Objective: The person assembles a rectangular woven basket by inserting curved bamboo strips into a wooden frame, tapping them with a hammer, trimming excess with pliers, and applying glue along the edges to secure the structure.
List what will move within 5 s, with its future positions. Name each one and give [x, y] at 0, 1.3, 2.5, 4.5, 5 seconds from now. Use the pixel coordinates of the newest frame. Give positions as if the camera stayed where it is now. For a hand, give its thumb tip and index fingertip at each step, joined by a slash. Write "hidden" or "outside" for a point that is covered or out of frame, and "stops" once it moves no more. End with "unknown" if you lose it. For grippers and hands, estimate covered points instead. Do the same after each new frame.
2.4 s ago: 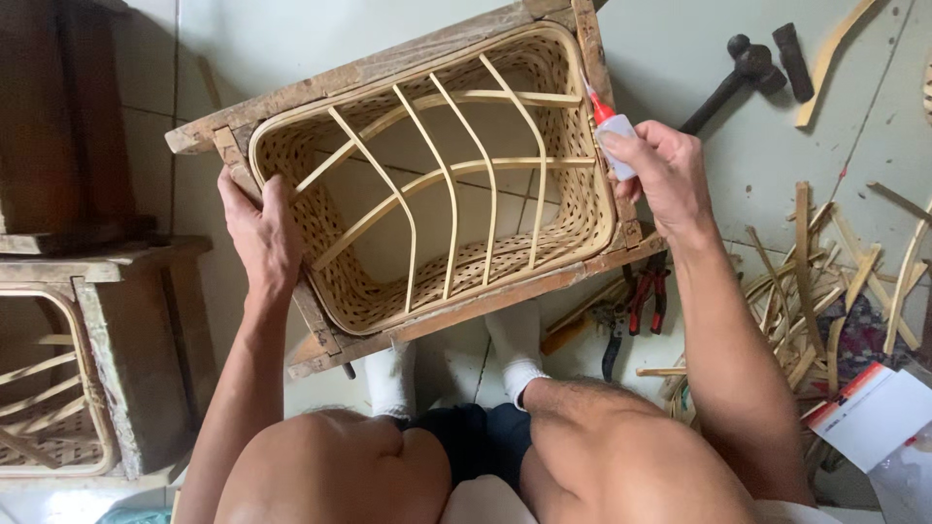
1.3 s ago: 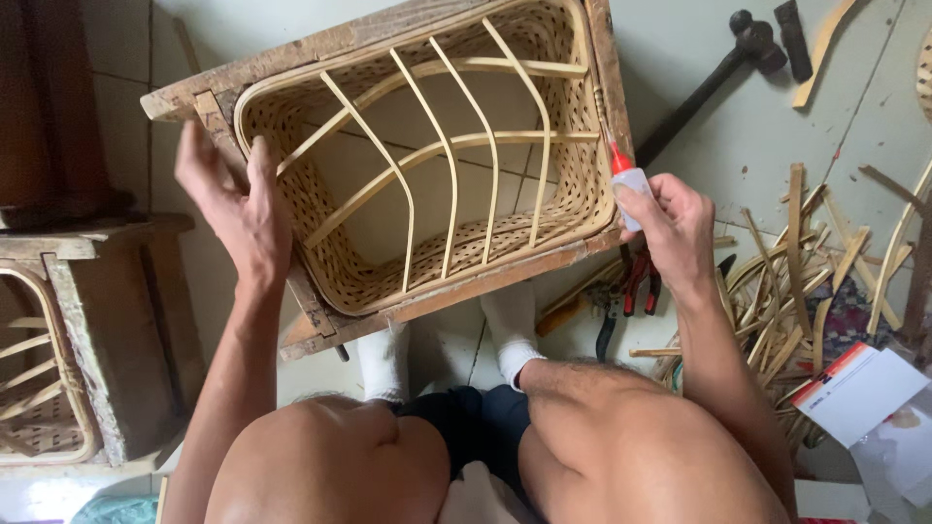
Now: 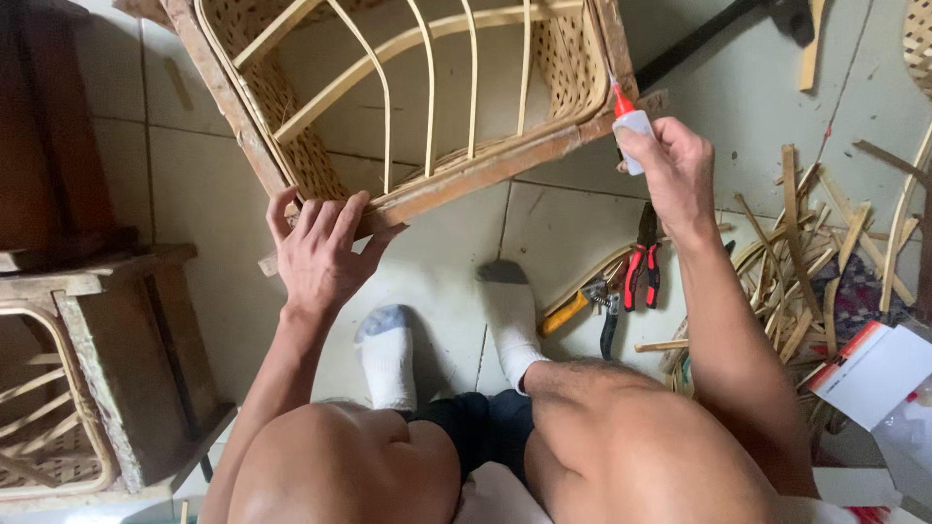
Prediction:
small glue bottle with red nozzle: [632, 132] [606, 174] [218, 166] hidden hidden
wooden frame with woven basket and bamboo strips: [408, 58] [420, 63] [376, 71] [366, 63] [372, 55]
left hand: [391, 225]/[362, 197] [391, 236]/[356, 206] [305, 249]/[278, 234] stops
right hand: [623, 136]/[626, 150] [600, 192]/[615, 157] [230, 142]/[190, 142] unknown

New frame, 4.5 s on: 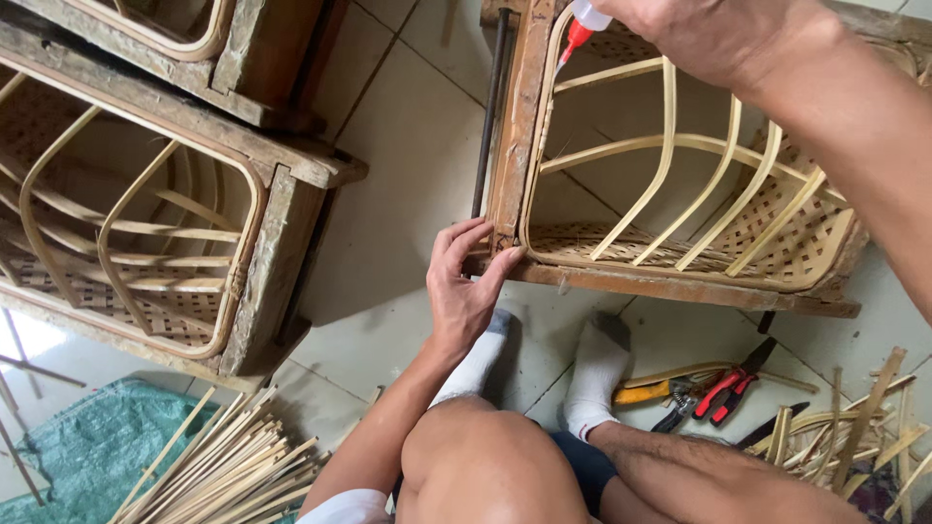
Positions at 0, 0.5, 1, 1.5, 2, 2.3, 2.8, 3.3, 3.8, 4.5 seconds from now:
small glue bottle with red nozzle: hidden hidden outside [690, 40] [755, 58] [747, 61] [806, 68] [848, 82] outside [896, 197]
wooden frame with woven basket and bamboo strips: [706, 153] [710, 147] [701, 149] [703, 147] [695, 155] [694, 159] [687, 164] [676, 167] [668, 160] [660, 161]

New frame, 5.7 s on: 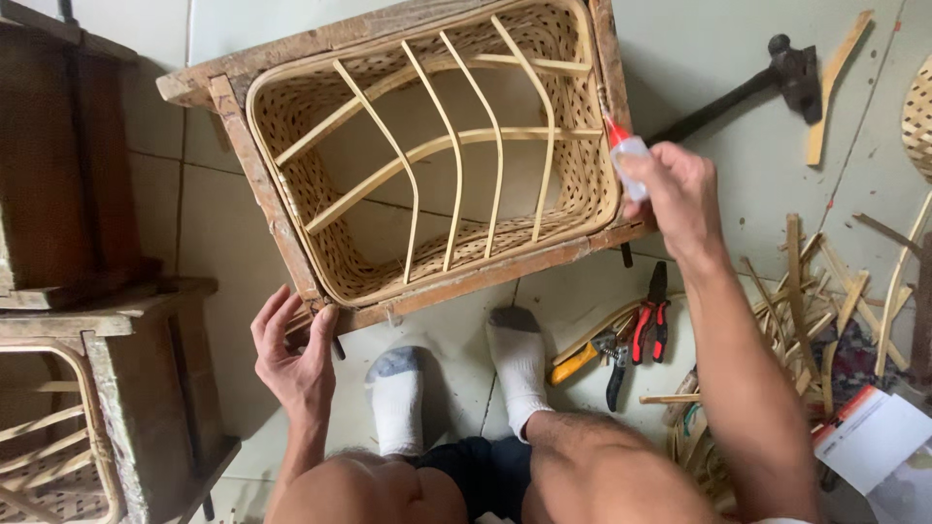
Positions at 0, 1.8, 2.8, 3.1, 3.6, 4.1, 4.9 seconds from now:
small glue bottle with red nozzle: [629, 160] [610, 272] outside outside [433, 71] [420, 71] [474, 77]
wooden frame with woven basket and bamboo strips: [437, 153] [486, 138] [479, 132] [468, 181] [438, 176] [428, 182] [438, 180]
left hand: [329, 312]/[301, 295] [296, 77]/[255, 58] [566, 376]/[565, 341] [530, 381]/[548, 347] [323, 267]/[245, 227] stops
right hand: [631, 163]/[628, 180] [607, 286]/[602, 257] outside [400, 29]/outside [435, 99]/[442, 59] [427, 93]/[426, 57] [480, 98]/[481, 64]

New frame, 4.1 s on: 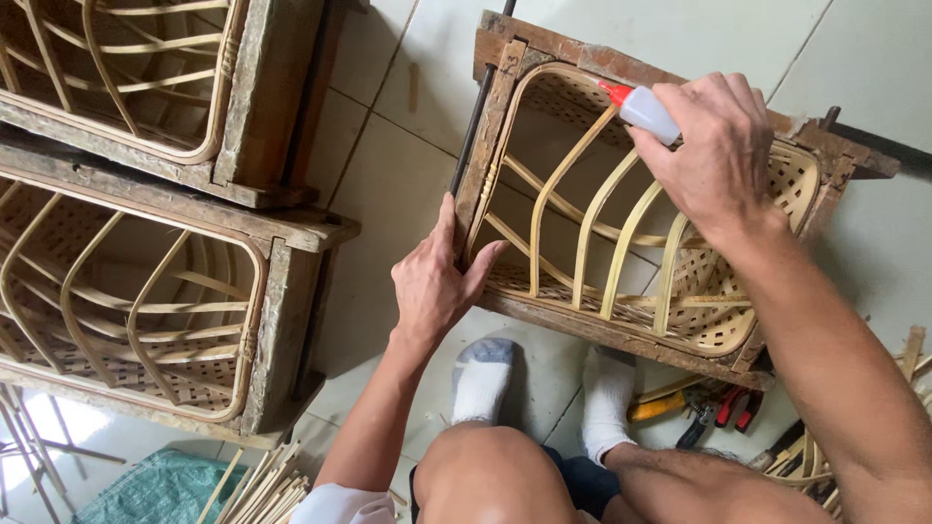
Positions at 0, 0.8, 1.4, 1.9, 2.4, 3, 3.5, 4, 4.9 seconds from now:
small glue bottle with red nozzle: [645, 112] [692, 134] [725, 149] [765, 170] [793, 181] [816, 197] [843, 214] [782, 290] [789, 271]
wooden frame with woven basket and bamboo strips: [633, 211] [636, 211] [631, 211] [633, 212] [625, 215] [619, 218] [610, 216] stops
right hand: [640, 132]/[660, 104] [688, 152]/[707, 126] [715, 163]/[738, 139] [752, 185]/[779, 159] [784, 198]/[809, 174] [814, 209]/[832, 189] [846, 233]/[863, 215] [793, 290]/[770, 289] [806, 266]/[777, 272]

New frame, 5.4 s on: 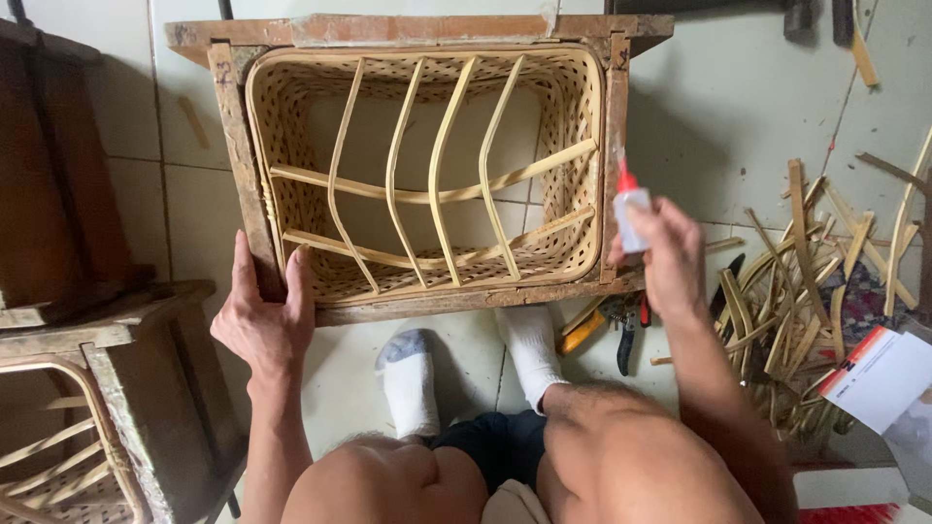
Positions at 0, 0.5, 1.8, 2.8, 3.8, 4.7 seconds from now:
small glue bottle with red nozzle: [632, 214] [617, 207] [629, 299] [602, 301] [567, 294] [519, 307]
wooden frame with woven basket and bamboo strips: [430, 172] [430, 168] [440, 153] [444, 154] [460, 155] [457, 161]
left hand: [299, 250]/[237, 233] [300, 247]/[237, 230] [272, 263]/[243, 246] [296, 299]/[242, 271] [309, 292]/[254, 275] [319, 293]/[253, 271]
right hand: [636, 208]/[623, 206] [621, 203]/[612, 214] [618, 310]/[626, 289] [606, 313]/[605, 281] [574, 301]/[568, 272] [518, 316]/[513, 286]

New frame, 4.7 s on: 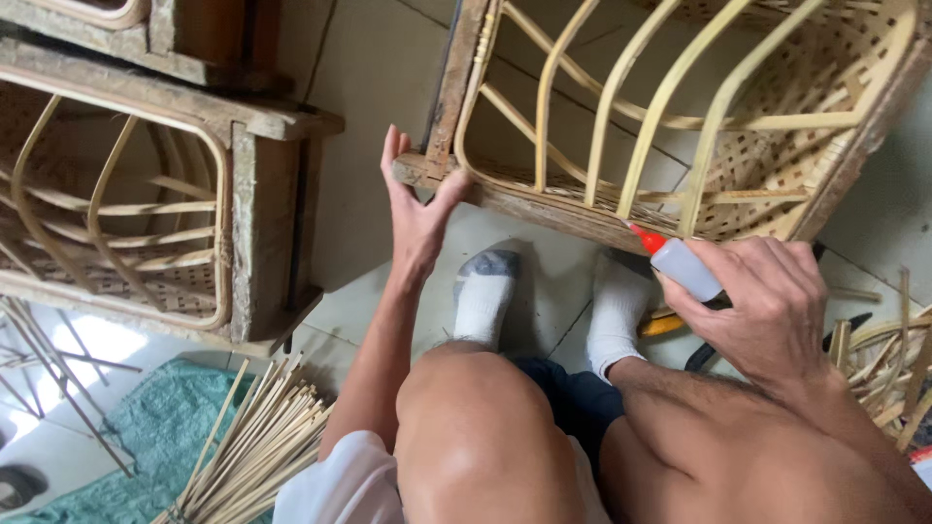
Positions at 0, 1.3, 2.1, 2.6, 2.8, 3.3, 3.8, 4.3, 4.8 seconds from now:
small glue bottle with red nozzle: [680, 266] [576, 239] [489, 55] outside outside outside outside outside outside
wooden frame with woven basket and bamboo strips: [677, 95] [655, 83] [644, 77] [644, 74] [643, 75] [644, 80] [643, 72] [645, 80] [642, 80]
left hand: [465, 176]/[391, 128] [446, 181]/[402, 132] [436, 178]/[397, 132] stops
right hand: [670, 275]/[689, 243] [574, 249]/[586, 219] [511, 30]/[482, 11] outside outside outside outside outside outside

